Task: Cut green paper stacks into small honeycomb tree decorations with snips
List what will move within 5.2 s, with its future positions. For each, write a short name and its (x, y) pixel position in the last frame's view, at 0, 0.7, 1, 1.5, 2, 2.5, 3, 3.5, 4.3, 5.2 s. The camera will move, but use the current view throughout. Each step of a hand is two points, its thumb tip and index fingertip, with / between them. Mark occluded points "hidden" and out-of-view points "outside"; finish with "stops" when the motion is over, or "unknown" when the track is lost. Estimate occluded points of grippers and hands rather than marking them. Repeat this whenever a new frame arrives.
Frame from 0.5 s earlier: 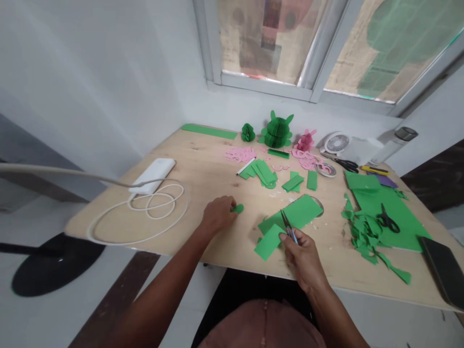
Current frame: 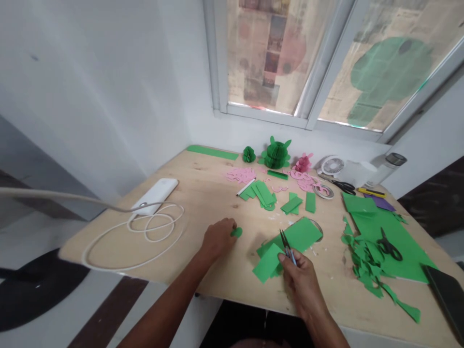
blue-handled thread snips: (288, 248) (284, 241) (281, 237) (275, 234) (276, 233) (275, 233) (274, 233) (277, 235) (276, 234) (272, 232)
folded green paper rectangle: (268, 263) (265, 256) (261, 253) (257, 250) (259, 248) (258, 248) (261, 249) (264, 252) (262, 251) (259, 248)
green oval paper template: (237, 232) (237, 233) (244, 233) (250, 236) (253, 235) (256, 242) (258, 245) (261, 249) (259, 248) (256, 246)
left hand: (231, 237)/(235, 233) (231, 238)/(235, 236) (247, 239)/(244, 237) (255, 244)/(252, 231) (256, 238)/(253, 237) (259, 238)/(258, 240) (262, 244)/(260, 242) (262, 250)/(260, 251) (260, 249)/(261, 252) (260, 242)/(256, 246)
right hand: (278, 253)/(283, 262) (276, 246)/(280, 256) (273, 242)/(278, 253) (267, 238)/(273, 249) (268, 237)/(273, 246) (266, 238)/(270, 245) (266, 238)/(269, 244) (267, 240)/(273, 248) (266, 239)/(272, 247) (264, 235)/(268, 244)

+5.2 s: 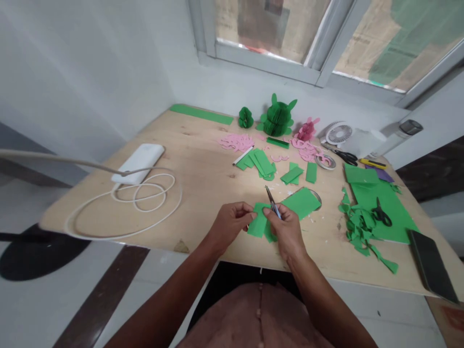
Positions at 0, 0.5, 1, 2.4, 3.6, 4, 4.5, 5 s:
blue-handled thread snips: (273, 204) (280, 203) (275, 211) (275, 221) stops
folded green paper rectangle: (259, 219) (256, 203) (254, 212) (244, 206) (250, 199) (254, 196) (257, 195) (258, 194)
green oval paper template: (257, 218) hidden hidden (243, 208) (249, 201) (253, 198) (256, 196) (256, 195)
left hand: (260, 214)/(256, 217) (244, 208)/(250, 207) (247, 232)/(260, 227) (247, 213)/(244, 220) (255, 205)/(254, 209) (259, 203)/(257, 209) stops
right hand: (264, 207)/(268, 215) (275, 209)/(271, 219) (267, 219)/(276, 231) (278, 215)/(265, 225) (274, 217)/(262, 227) (276, 215)/(263, 226) stops

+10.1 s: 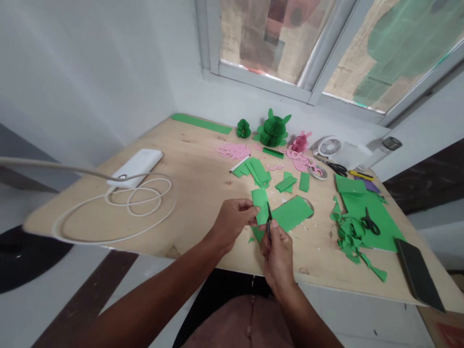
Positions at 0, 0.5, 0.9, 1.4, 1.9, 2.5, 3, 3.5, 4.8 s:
folded green paper rectangle: (260, 205) (261, 205) (264, 209) (264, 209) (265, 211) (263, 212) (264, 217) (262, 218) (253, 224)
green oval paper template: (259, 205) (259, 205) (263, 209) (263, 210) (263, 212) (262, 215) (263, 218) (261, 221) (252, 224)
left hand: (261, 211)/(260, 215) (261, 210)/(260, 215) (265, 215)/(263, 219) (266, 216)/(263, 221) (267, 217)/(263, 221) (270, 209)/(265, 213) (272, 211)/(269, 215) (271, 216)/(268, 220) (262, 222)/(260, 227)
right hand: (274, 221)/(263, 232) (275, 222)/(263, 234) (276, 219)/(275, 240) (277, 218)/(275, 241) (276, 219)/(274, 242) (275, 221)/(273, 244) (276, 220)/(276, 243) (276, 223)/(275, 246) (274, 225)/(263, 237)

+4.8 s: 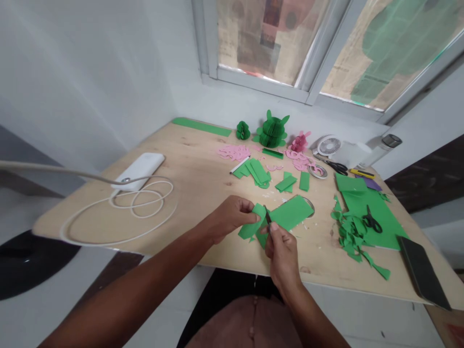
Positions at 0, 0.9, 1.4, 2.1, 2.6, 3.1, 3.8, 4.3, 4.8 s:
blue-handled thread snips: (269, 219) (274, 221) (279, 222) (286, 211) (284, 212) (282, 210) (275, 221) stops
folded green paper rectangle: (252, 222) (251, 221) (255, 237) (260, 216) (257, 215) (256, 213) (258, 204) stops
green oval paper template: (252, 222) (250, 222) (254, 238) (259, 217) (256, 216) (255, 213) (258, 205) stops
left hand: (261, 220)/(260, 225) (260, 223)/(253, 225) (265, 238)/(257, 239) (273, 227)/(269, 222) (272, 220)/(270, 217) (270, 216)/(267, 214) (272, 209)/(266, 211) stops
right hand: (273, 224)/(263, 236) (279, 223)/(267, 233) (270, 227)/(273, 235) (273, 214)/(275, 223) (270, 213)/(272, 221) (273, 213)/(274, 220) (281, 221)/(269, 234) stops

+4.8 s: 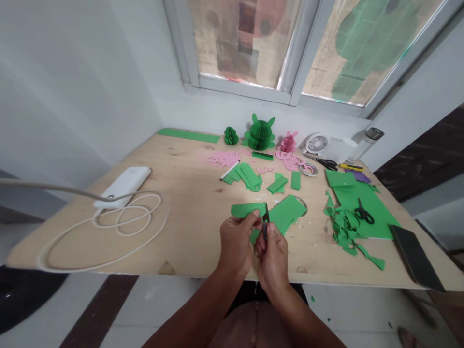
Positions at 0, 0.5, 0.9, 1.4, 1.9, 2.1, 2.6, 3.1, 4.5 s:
folded green paper rectangle: (247, 210) (248, 209) (248, 209) (247, 206) (244, 206) (242, 206) (248, 211) (250, 211) (255, 217)
green oval paper template: (247, 211) (248, 210) (248, 210) (247, 207) (244, 207) (242, 207) (247, 212) (249, 212) (254, 217)
left hand: (261, 212)/(257, 215) (262, 213)/(257, 216) (262, 213)/(257, 215) (261, 212)/(257, 211) (255, 214)/(255, 210) (254, 214)/(253, 211) (257, 224)/(257, 222) (258, 224)/(259, 223) (258, 217)/(256, 220)
right hand: (272, 222)/(263, 237) (273, 223)/(262, 238) (273, 224)/(262, 236) (272, 226)/(260, 236) (269, 228)/(259, 241) (269, 230)/(257, 242) (269, 229)/(257, 241) (270, 229)/(259, 241) (262, 226)/(265, 236)

